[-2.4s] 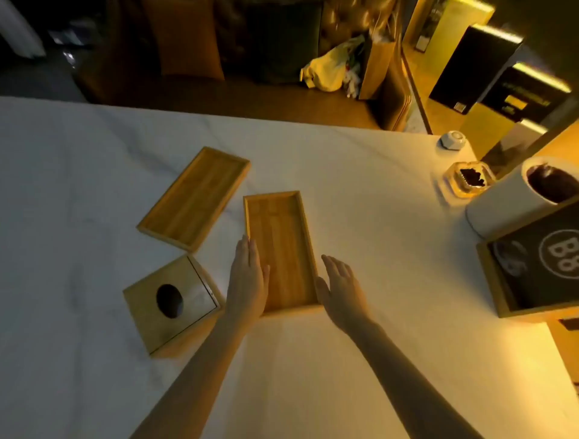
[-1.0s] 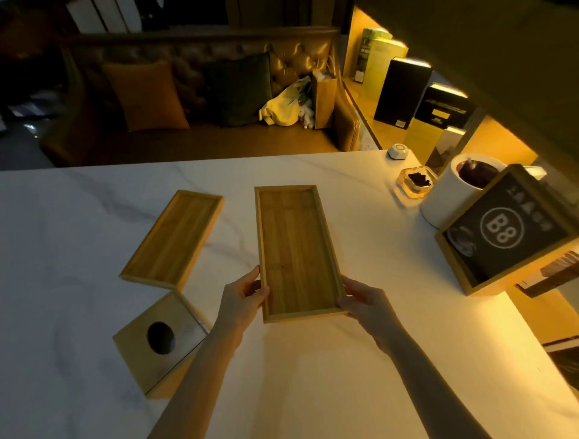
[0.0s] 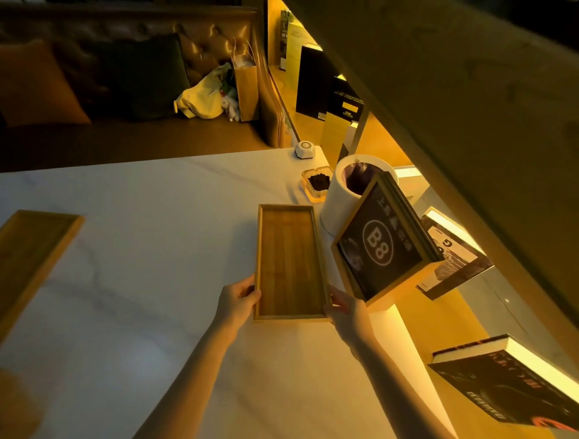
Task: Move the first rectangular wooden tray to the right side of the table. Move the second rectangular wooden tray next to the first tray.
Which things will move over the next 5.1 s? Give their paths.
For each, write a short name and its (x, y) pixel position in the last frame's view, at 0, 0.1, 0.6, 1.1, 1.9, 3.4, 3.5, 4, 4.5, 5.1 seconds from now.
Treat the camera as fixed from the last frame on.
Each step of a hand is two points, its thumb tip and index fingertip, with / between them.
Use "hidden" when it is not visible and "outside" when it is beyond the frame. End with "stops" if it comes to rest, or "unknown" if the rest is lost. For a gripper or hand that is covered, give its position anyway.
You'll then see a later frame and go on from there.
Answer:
rectangular wooden tray: (289, 260) (291, 258) (297, 256) (297, 255) (306, 260) stops
rectangular wooden tray: (27, 264) (27, 264) (27, 264) (27, 264) (27, 264) (27, 264) (27, 264) (27, 264) (41, 274) (32, 267)
left hand: (260, 290)/(258, 274) (262, 287)/(258, 272) (270, 285)/(265, 269) (273, 300)/(268, 280) (301, 344)/(287, 309) (148, 304)/(133, 329) (85, 304)/(76, 323) outside outside outside
right hand: (329, 306)/(323, 287) (329, 304)/(326, 285) (336, 297)/(333, 283) (327, 324)/(332, 302) (330, 331)/(338, 316) (207, 301)/(223, 313) (159, 299)/(178, 308) outside/(15, 289) outside/(12, 308) outside

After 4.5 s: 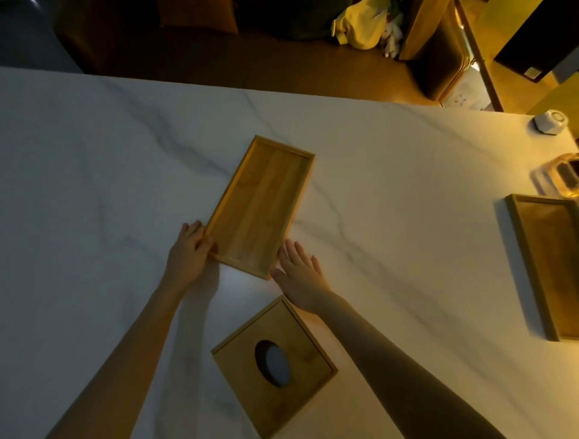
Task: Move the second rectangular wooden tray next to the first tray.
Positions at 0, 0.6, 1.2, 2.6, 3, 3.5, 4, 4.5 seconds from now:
rectangular wooden tray: (261, 205) (268, 199) (377, 213) (471, 253) (468, 253) (468, 254) (476, 256) (482, 258)
left hand: (210, 236)/(207, 229) (220, 240)/(222, 224) (359, 282)/(351, 256) (480, 314)/(464, 293) (473, 313)/(457, 292) (468, 314)/(450, 295) (479, 331)/(461, 302) (519, 356)/(464, 319)
right hand: (271, 266)/(279, 241) (293, 254)/(288, 238) (447, 298)/(436, 271) (556, 327)/(540, 304) (546, 323)/(530, 304) (547, 323)/(536, 306) (536, 345)/(537, 322) (545, 359)/(516, 342)

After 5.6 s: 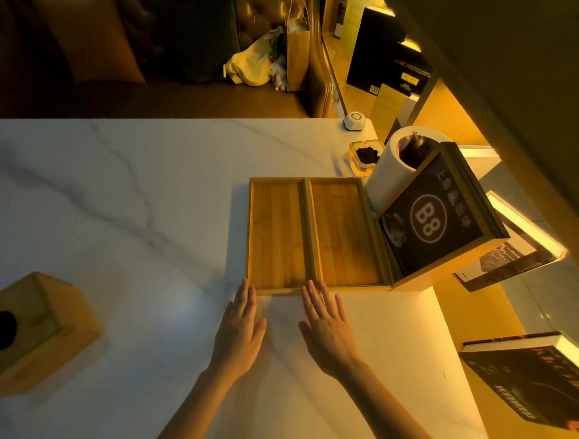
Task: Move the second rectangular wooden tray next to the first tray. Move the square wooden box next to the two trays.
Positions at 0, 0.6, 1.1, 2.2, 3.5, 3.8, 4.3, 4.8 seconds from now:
square wooden box with oval hole: (27, 330) (27, 330) (27, 330) (25, 325) (376, 342) (389, 340) (391, 338) (392, 336)
left hand: (268, 315)/(254, 283) (260, 318)/(252, 283) (151, 285)/(161, 287) outside (340, 317)/(333, 337) (354, 313)/(348, 337) (381, 346)/(360, 298) (386, 364)/(374, 303)
right hand: (296, 315)/(301, 281) (300, 311)/(306, 280) (216, 270)/(230, 277) (45, 334)/(70, 334) (413, 371)/(404, 378) (424, 367)/(418, 373) (423, 376)/(451, 346) (413, 380)/(430, 351)

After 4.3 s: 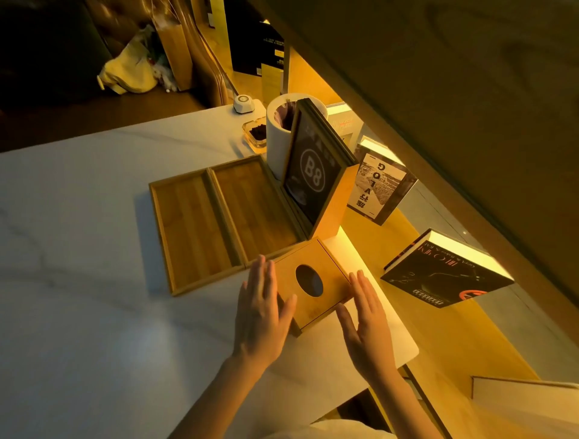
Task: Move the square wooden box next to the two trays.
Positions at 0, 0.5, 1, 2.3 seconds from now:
square wooden box with oval hole: (308, 281) (308, 279) (310, 277) (346, 251)
left hand: (297, 290)/(271, 257) (298, 301)/(284, 256) (296, 311)/(282, 263) (338, 279)/(319, 238)
right hand: (334, 300)/(353, 269) (326, 306)/(342, 280) (308, 314)/(327, 285) (350, 281)/(362, 255)

